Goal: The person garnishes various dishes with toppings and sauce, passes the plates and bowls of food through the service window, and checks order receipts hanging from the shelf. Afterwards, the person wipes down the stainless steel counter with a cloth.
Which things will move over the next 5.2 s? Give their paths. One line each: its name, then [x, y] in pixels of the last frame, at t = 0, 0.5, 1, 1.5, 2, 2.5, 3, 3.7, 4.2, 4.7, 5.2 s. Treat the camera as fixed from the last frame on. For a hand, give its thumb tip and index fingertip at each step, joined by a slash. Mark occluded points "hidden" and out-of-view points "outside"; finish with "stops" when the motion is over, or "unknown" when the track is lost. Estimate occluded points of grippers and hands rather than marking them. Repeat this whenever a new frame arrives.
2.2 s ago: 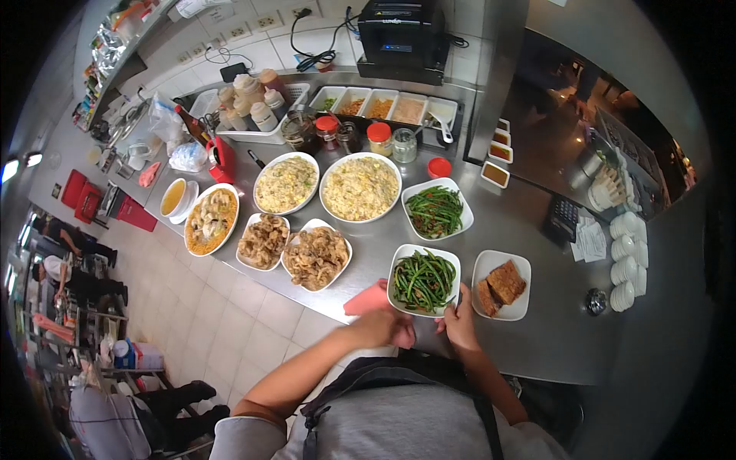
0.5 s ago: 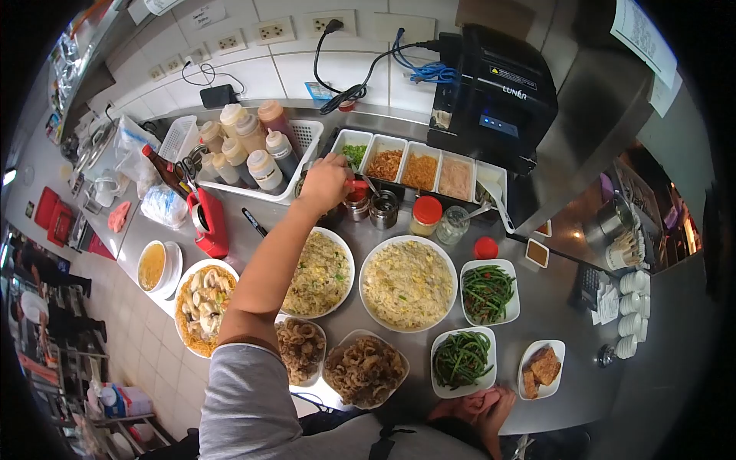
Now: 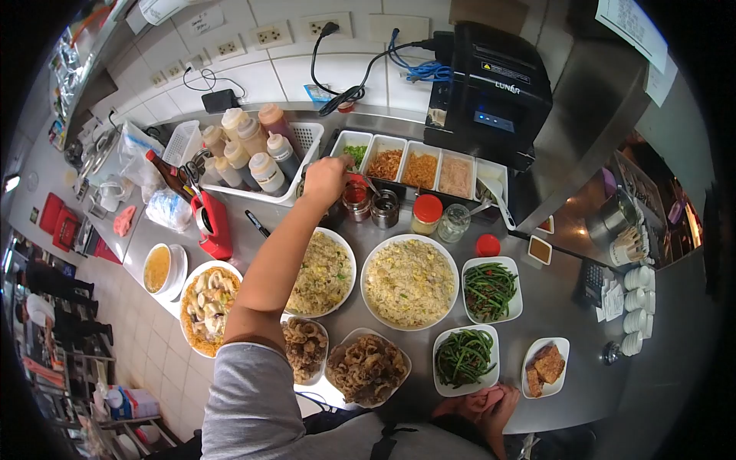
long metal spoon: [367, 183] [376, 193] [377, 193] [356, 196] [342, 185] hidden hidden [436, 252] [503, 276] [477, 348] [472, 374]
left hand: [344, 178]/[348, 166] [371, 189]/[373, 178] [368, 189]/[364, 186] [333, 190]/[334, 193] [332, 175]/[330, 180] [330, 180]/[326, 180] [333, 197]/[330, 196] [385, 248]/[387, 251] [477, 288]/[474, 288] [442, 362]/[440, 364] [429, 399]/[436, 404]

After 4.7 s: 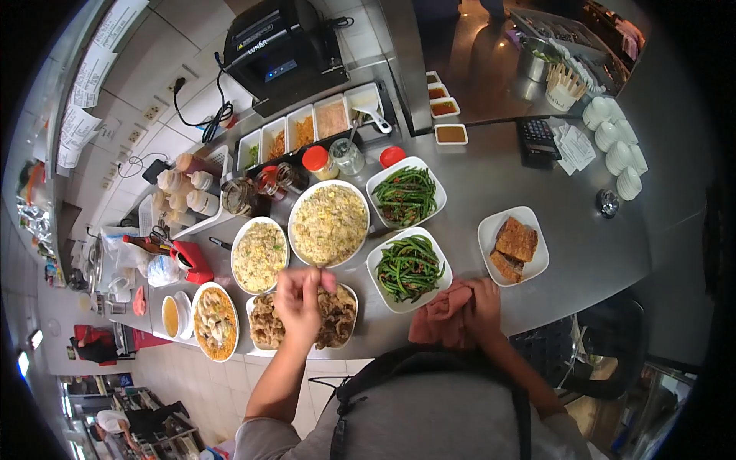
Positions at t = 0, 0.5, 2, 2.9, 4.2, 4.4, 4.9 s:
square white bowl of green beans with chili: [406, 194] [406, 194] [406, 194] [407, 196] [494, 98] [500, 87] [504, 65]
long metal spoon: [351, 250] [359, 277] [233, 186] hidden hidden hidden hidden
left hand: [314, 273]/[315, 276] [326, 312]/[323, 313] [253, 181]/[249, 184] [260, 361]/[251, 347] [426, 356]/[419, 341] [424, 358]/[419, 342] [424, 355]/[413, 338]
right hand: [469, 299]/[468, 283] [469, 298]/[467, 283] [470, 301]/[470, 289] [444, 192]/[443, 178] [510, 112]/[504, 112] [510, 98]/[507, 98] [469, 128]/[464, 133]

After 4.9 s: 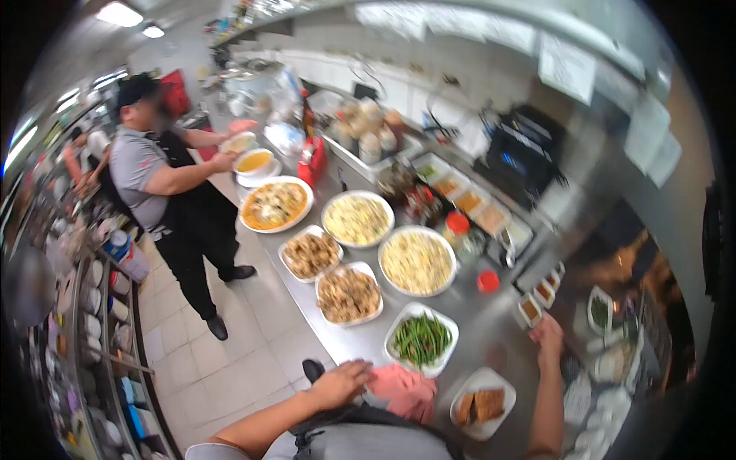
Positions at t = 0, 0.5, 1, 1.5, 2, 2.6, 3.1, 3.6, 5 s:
square white bowl of green beans: [420, 339] [420, 340] [511, 324] [571, 323] [572, 304] [575, 293] stops
white dish of fried cutlets: [482, 405] [482, 405] [482, 405] [482, 405] [482, 405] [482, 405] [509, 376] [560, 339] [472, 378]
pink cleaning cloth: [404, 391] [404, 391] [404, 391] [404, 391] [404, 391] [404, 391] [404, 391] [404, 391] [450, 350]
left hand: [363, 391]/[374, 375] [359, 395]/[374, 377] [358, 397]/[373, 382] [365, 399]/[379, 380] [364, 392]/[378, 375] [361, 392]/[379, 377] [363, 392]/[380, 377] [364, 393]/[380, 377] [454, 337]/[469, 337]
right hand: [546, 316]/[540, 316] [452, 331]/[449, 332] [535, 338]/[530, 334] [578, 341]/[572, 344] [579, 321]/[573, 322] [519, 394]/[510, 393] [533, 385]/[528, 387] [562, 359]/[556, 361] [481, 413]/[497, 388]

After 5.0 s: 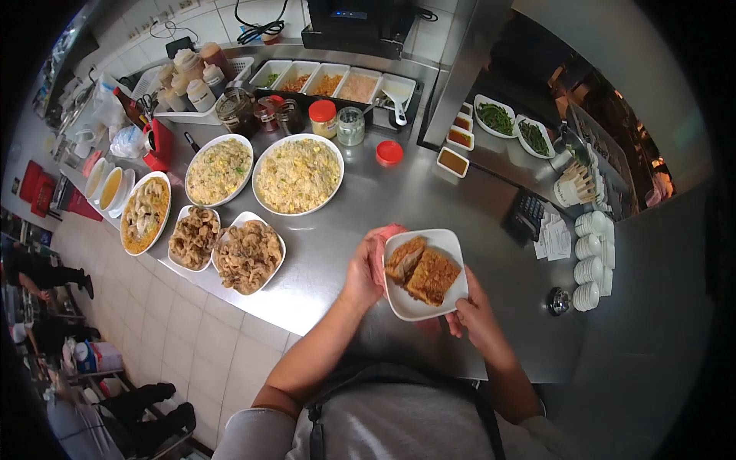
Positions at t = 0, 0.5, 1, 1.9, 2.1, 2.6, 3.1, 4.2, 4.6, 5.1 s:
white dish of fried cutlets: [424, 274] [443, 239] [506, 161] [514, 155] [514, 155] [514, 155] hidden hidden hidden hidden
larger white bowl of fried meat pieces: [248, 254] [248, 254] [248, 254] [231, 263] [244, 266] [437, 247] [514, 151] [558, 76] stops
smaller white bowl of fried meat pieces: [194, 238] [194, 238] [194, 238] [199, 236] [196, 240] [284, 297] [370, 297] [511, 212] [523, 193] [535, 167]
pink cleaning cloth: [382, 253] [391, 300] [316, 333] [194, 274] [189, 280] [253, 325] [323, 330] [379, 305] [302, 307] [291, 318]
left hand: [376, 238]/[395, 227] [369, 266]/[398, 271] [321, 339]/[319, 328] [167, 250]/[173, 250] [170, 254]/[172, 253] [244, 296]/[248, 294] [320, 307]/[321, 297] [384, 283]/[386, 270] [299, 306]/[295, 290] [282, 311]/[280, 304]
right hand: [459, 304]/[461, 266] [473, 264]/[471, 242] [513, 176]/[510, 177] [278, 252]/[271, 238] [287, 257]/[284, 243] [471, 267]/[466, 253] [517, 170]/[513, 172] [519, 239]/[510, 238] [528, 215]/[522, 216] [535, 197]/[531, 195]

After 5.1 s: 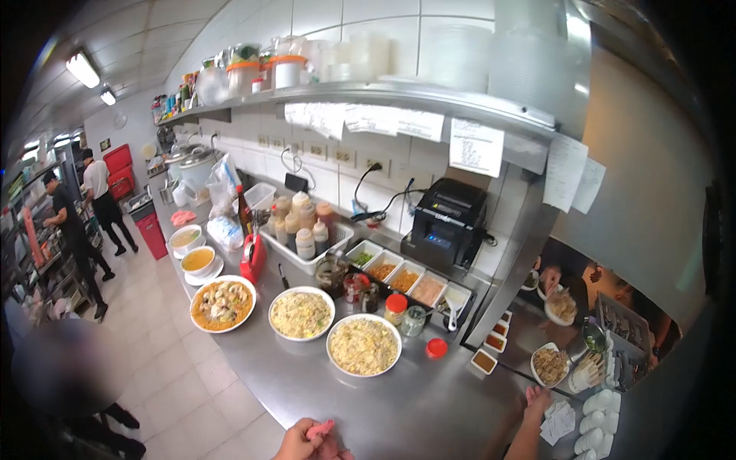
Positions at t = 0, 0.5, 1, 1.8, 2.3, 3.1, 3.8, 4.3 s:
large round plate of fried rice: [363, 345] [364, 345] [349, 381] [457, 404] [530, 388] [544, 353] stops
smaller round plate of fried rice: [301, 313] [301, 313] [301, 313] [301, 313] [301, 313] [301, 313] [299, 401] [303, 407]
pink cleaning cloth: [325, 439] [279, 386] [293, 380] [332, 414] [321, 407] [181, 381] [235, 405] [313, 411]
left hand: [324, 432]/[323, 427] [275, 367]/[273, 366] [296, 361]/[316, 361] [328, 412]/[336, 407] [301, 389]/[297, 387] [200, 381]/[199, 373] [251, 386]/[255, 380] [317, 406]/[336, 405]
right hand: [547, 387]/[545, 386] [380, 367]/[382, 361] [369, 407]/[373, 386] [461, 437]/[470, 420] [524, 414]/[530, 404] [334, 340]/[334, 337] [320, 427]/[317, 413] [334, 426]/[332, 415]

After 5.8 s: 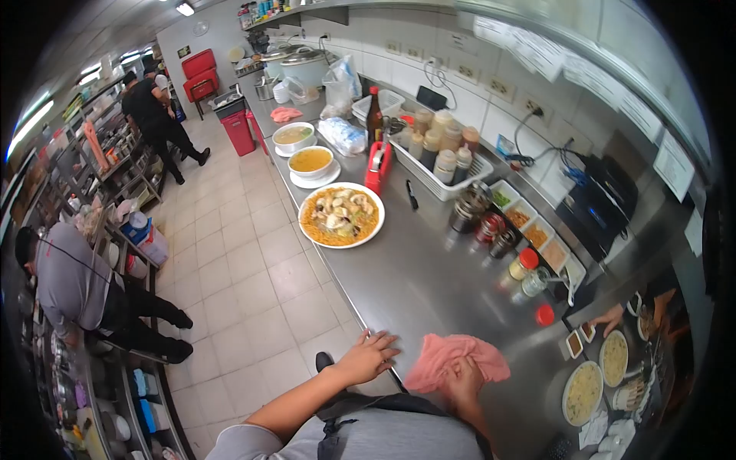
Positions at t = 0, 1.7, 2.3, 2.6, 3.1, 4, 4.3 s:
plate of crispy noodles with toppings: [340, 215] [395, 283] [426, 273] [449, 282] stops
pink cleaning cloth: [455, 361] [459, 313] [477, 334] [497, 350] [496, 341] stops
left hand: [387, 366]/[398, 351] [300, 275]/[309, 268] [381, 250]/[386, 265] [396, 281]/[393, 285] [503, 187]/[499, 184] [502, 186]/[502, 183] [497, 193]/[493, 191]
right hand: [448, 368]/[455, 364] [400, 318]/[409, 307] [463, 368]/[467, 365] [497, 380]/[503, 375] [498, 368]/[509, 358] stops

